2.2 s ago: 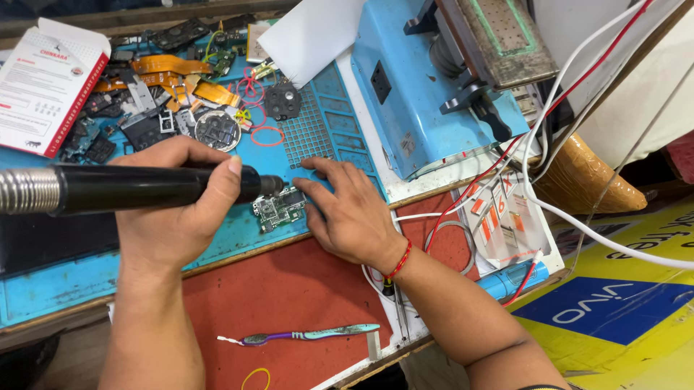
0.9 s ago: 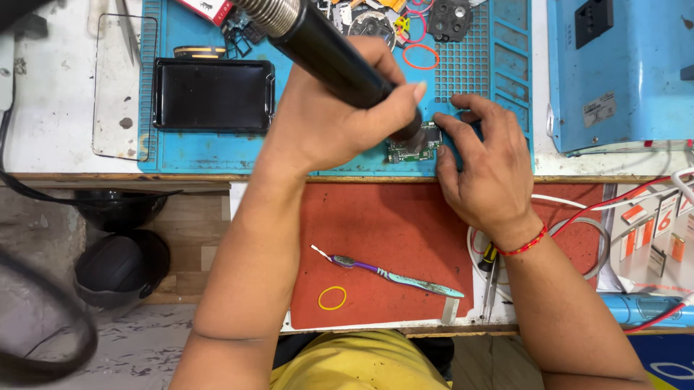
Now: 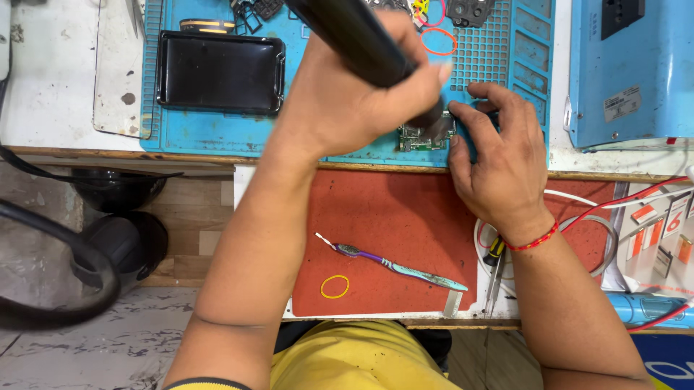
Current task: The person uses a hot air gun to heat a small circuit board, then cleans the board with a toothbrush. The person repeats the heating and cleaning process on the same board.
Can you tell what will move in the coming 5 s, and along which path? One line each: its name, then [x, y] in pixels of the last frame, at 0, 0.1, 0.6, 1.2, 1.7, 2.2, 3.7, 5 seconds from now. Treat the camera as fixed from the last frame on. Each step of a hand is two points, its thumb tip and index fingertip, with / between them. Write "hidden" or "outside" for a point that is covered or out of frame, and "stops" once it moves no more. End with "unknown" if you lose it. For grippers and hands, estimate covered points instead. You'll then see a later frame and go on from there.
left hand: [442, 60]/[415, 72] [443, 53]/[413, 65] [438, 60]/[409, 64] [443, 61]/[417, 70] [435, 58]/[408, 66] [439, 58]/[410, 70] [436, 59]/[408, 64] [442, 58]/[413, 56]

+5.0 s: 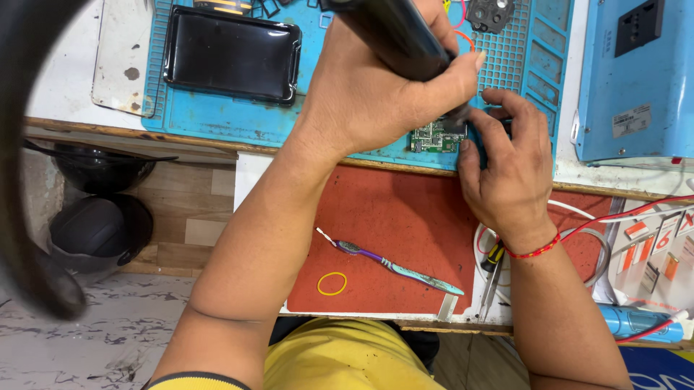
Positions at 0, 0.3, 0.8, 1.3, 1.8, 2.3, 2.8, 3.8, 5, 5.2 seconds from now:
left hand: [479, 60]/[449, 55] [479, 61]/[447, 66] [472, 71]/[435, 70] [468, 72]/[437, 77] [472, 76]/[435, 74] [477, 70]/[446, 69] [471, 55]/[436, 58] [481, 86]/[447, 82] [486, 66]/[452, 58] [484, 75]/[448, 70]

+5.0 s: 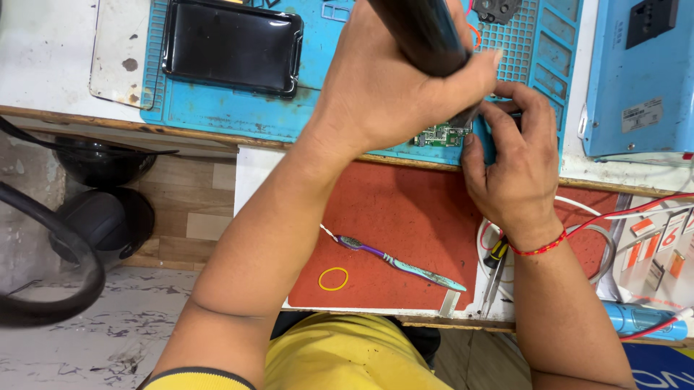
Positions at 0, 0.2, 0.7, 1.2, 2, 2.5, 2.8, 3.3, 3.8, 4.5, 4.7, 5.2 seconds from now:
left hand: [497, 56]/[461, 47] [495, 65]/[457, 60] [485, 60]/[445, 59] [483, 63]/[442, 58] [485, 61]/[456, 62] [491, 56]/[457, 48] [497, 59]/[456, 60] [491, 68]/[455, 66] [485, 77]/[450, 66] [486, 44]/[476, 44] [418, 85]/[408, 85] [398, 129]/[390, 114]

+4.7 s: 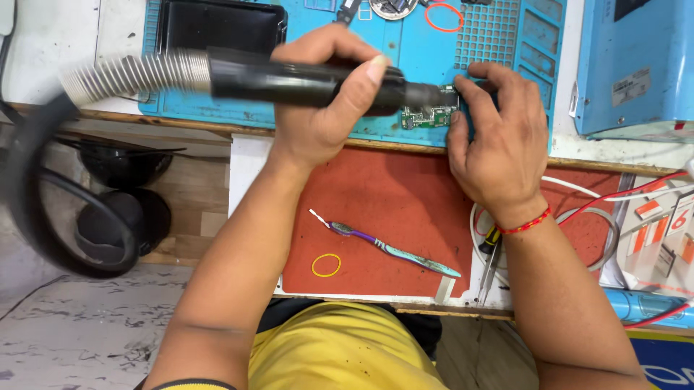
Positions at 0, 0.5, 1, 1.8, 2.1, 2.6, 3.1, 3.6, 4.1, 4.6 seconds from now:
left hand: [382, 61]/[376, 63] [369, 107]/[363, 95] [364, 95]/[360, 89] [368, 102]/[366, 94] [362, 103]/[359, 95] [364, 109]/[365, 101] [363, 99]/[361, 98] [370, 103]/[365, 98] [373, 99]/[368, 95] [365, 97]/[364, 96]
right hand: [460, 114]/[461, 87] [456, 117]/[459, 91] [454, 120]/[453, 92] [454, 121]/[452, 92] [460, 133]/[453, 103] [454, 125]/[455, 95] [453, 125]/[455, 95] [454, 124]/[456, 96] [452, 122]/[453, 95] [458, 124]/[454, 95]

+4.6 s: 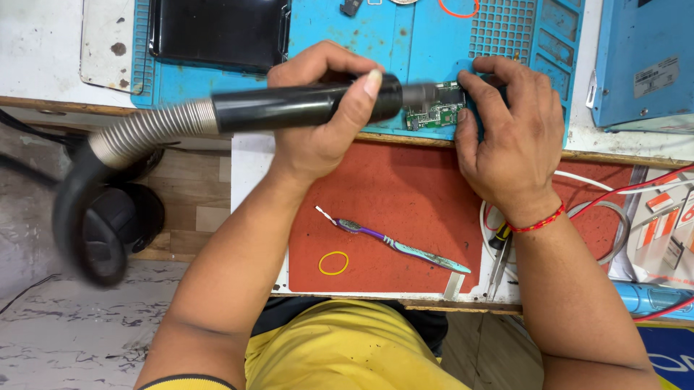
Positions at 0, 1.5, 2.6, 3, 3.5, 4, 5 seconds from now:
left hand: [375, 86]/[374, 86] [386, 97]/[380, 86] [393, 97]/[385, 73] [391, 88]/[381, 73] [371, 87]/[368, 76] [368, 83]/[368, 79] [383, 88]/[377, 78]
right hand: [469, 116]/[467, 85] [463, 116]/[464, 86] [470, 118]/[468, 86] [471, 119]/[469, 88] [453, 126]/[467, 75] [465, 123]/[465, 80] [466, 125]/[475, 85]

